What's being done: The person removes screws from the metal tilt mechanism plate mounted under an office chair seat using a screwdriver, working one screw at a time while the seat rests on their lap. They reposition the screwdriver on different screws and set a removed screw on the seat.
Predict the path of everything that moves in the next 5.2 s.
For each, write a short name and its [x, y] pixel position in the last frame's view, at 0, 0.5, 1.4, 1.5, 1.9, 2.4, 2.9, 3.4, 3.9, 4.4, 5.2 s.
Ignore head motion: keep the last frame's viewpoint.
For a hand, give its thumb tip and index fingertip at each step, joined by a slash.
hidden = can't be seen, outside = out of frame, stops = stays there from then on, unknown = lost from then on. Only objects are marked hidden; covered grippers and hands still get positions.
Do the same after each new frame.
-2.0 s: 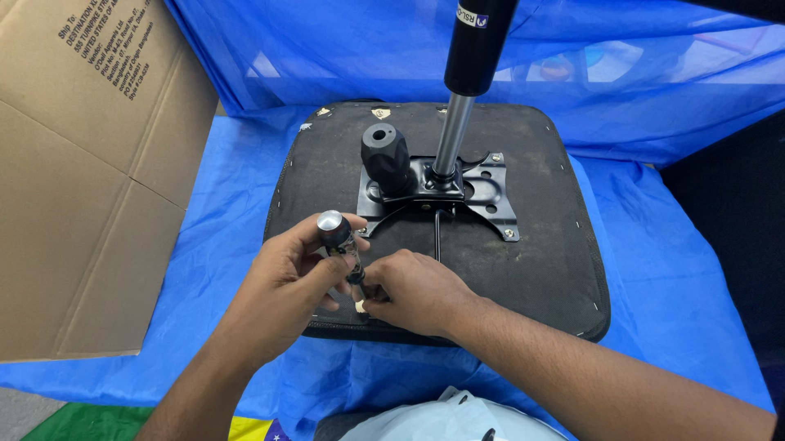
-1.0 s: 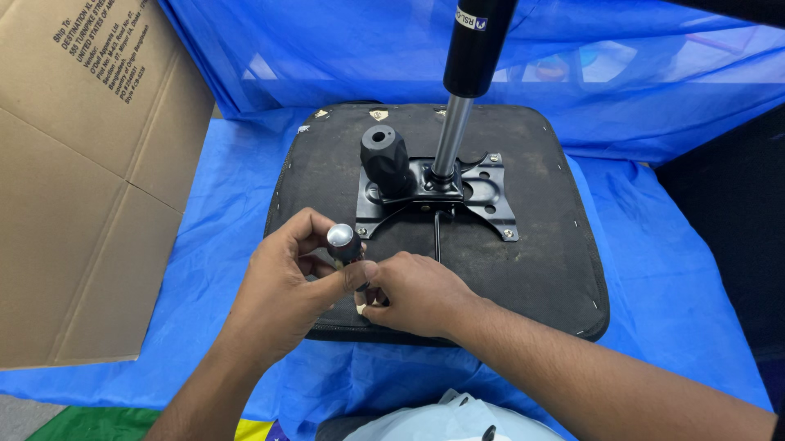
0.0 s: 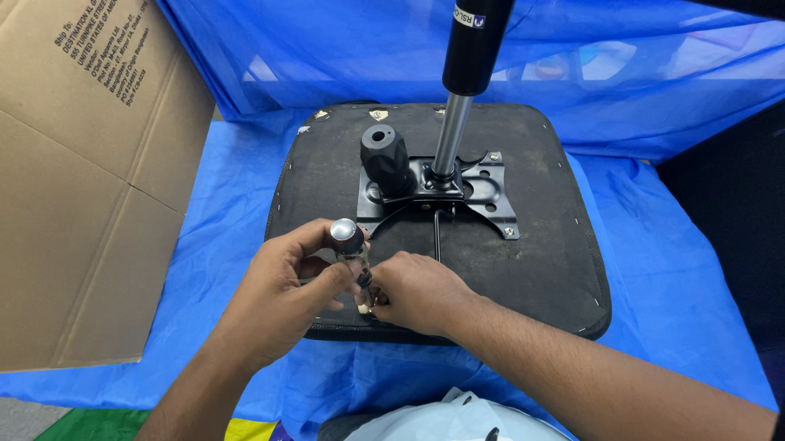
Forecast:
left hand: [357, 270]/[363, 253] [378, 270]/[370, 257] [346, 275]/[359, 224] [329, 260]/[356, 234] [365, 262]/[346, 249] [340, 247]/[354, 230] [374, 270]/[342, 250] [347, 261]/[363, 239] [364, 257]/[346, 237] [351, 253]/[360, 233] [355, 256]/[356, 240]

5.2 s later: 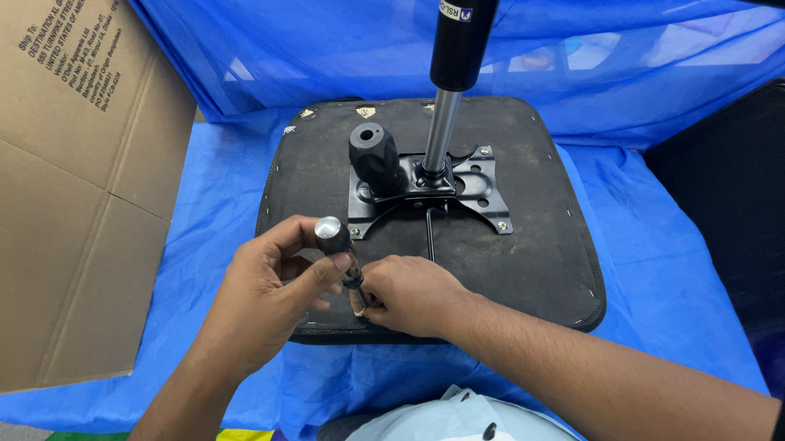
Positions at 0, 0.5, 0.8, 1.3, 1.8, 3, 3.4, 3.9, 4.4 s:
screwdriver with silver-capped handle: [342, 255] [334, 256] [334, 255] [336, 254] [339, 271] [331, 243] [333, 243] [331, 233] [330, 232]
left hand: [346, 262]/[347, 246] [352, 263]/[350, 236] [353, 263]/[351, 241] [332, 255]/[348, 234] [365, 274]/[330, 256] [338, 280]/[342, 239] [343, 288]/[352, 251] [346, 261]/[348, 241] [347, 260]/[347, 241]

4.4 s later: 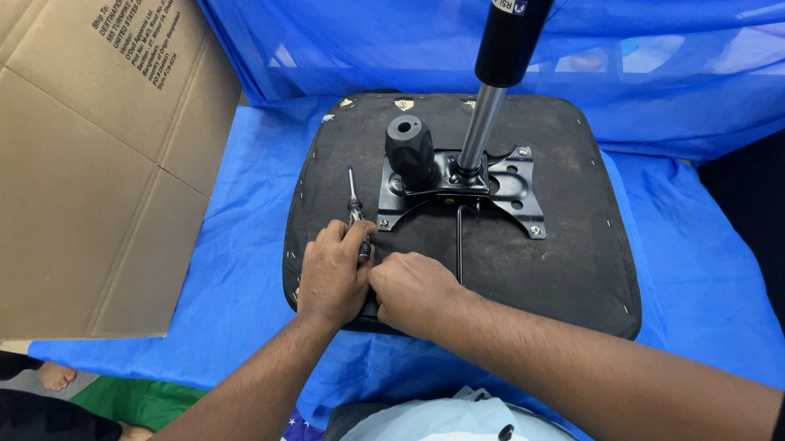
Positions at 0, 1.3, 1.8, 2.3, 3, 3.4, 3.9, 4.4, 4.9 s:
screwdriver with silver-capped handle: [357, 219] [355, 219] [356, 219] [356, 218] [396, 172] [504, 157] [544, 167] [579, 164] [576, 165]
small metal screw: hidden [391, 300] [397, 287] [404, 273] [412, 253] hidden hidden hidden hidden
left hand: [372, 249]/[373, 229] [369, 248]/[370, 230] [370, 251]/[372, 230] [371, 248]/[372, 229] [421, 163]/[410, 172] [524, 155]/[504, 167] [565, 164]/[536, 167] [601, 171]/[566, 164] [615, 177]/[561, 164]
right hand: [392, 300]/[394, 299] [395, 310]/[389, 311] [407, 273]/[398, 273] [403, 286]/[393, 278] [534, 261]/[535, 234] [537, 237]/[537, 225] stops

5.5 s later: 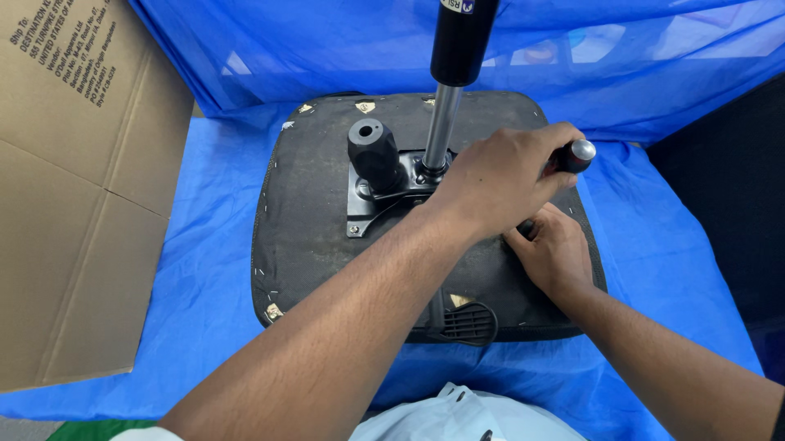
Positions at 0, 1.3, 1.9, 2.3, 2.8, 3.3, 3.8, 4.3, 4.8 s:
screwdriver with silver-capped handle: [558, 167] [533, 165] [547, 162] [547, 164] [541, 167] [545, 173] [548, 163] [545, 175] [544, 171]
left hand: [574, 178]/[573, 146] [567, 174]/[536, 154] [571, 174]/[541, 152] [565, 183]/[548, 161] [552, 188]/[554, 144] [565, 187]/[534, 166] [559, 172]/[558, 150] [578, 197]/[541, 168] [553, 194]/[555, 160]

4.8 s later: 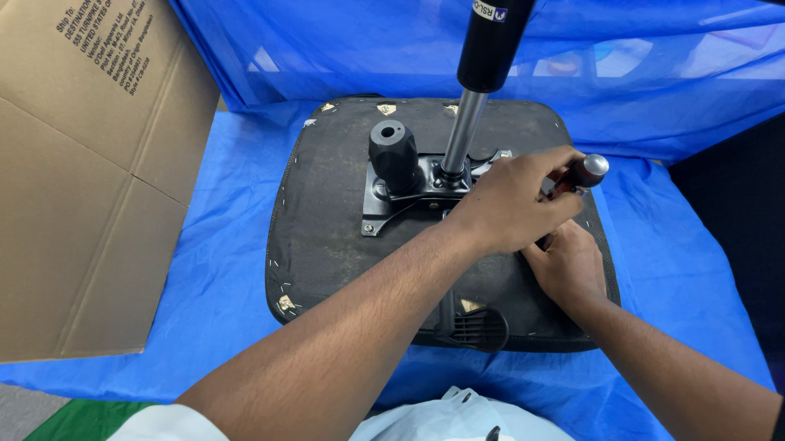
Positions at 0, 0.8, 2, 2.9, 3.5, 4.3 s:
screwdriver with silver-capped handle: [569, 183] [542, 183] [560, 173] [556, 173] [562, 171] [557, 177]
left hand: [577, 206]/[580, 172] [578, 205]/[556, 184] [586, 185]/[578, 163] [580, 186]/[559, 163] [578, 183]/[568, 166] [580, 195]/[556, 168]
right hand: [519, 237]/[534, 235] [516, 238]/[521, 233] [516, 235]/[519, 227] [514, 236]/[520, 233] [513, 238]/[517, 225] [514, 238]/[517, 226]

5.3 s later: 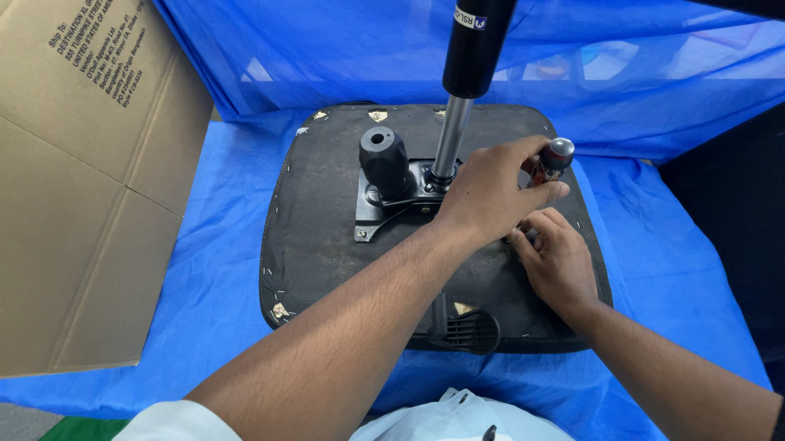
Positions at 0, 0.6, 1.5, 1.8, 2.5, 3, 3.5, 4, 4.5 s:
left hand: [567, 190]/[554, 154] [566, 189]/[553, 172] [569, 186]/[543, 165] [569, 180]/[559, 148] [583, 177]/[559, 157] [574, 198]/[556, 179] [563, 204]/[534, 179] [551, 190]/[552, 168] [564, 190]/[556, 157]

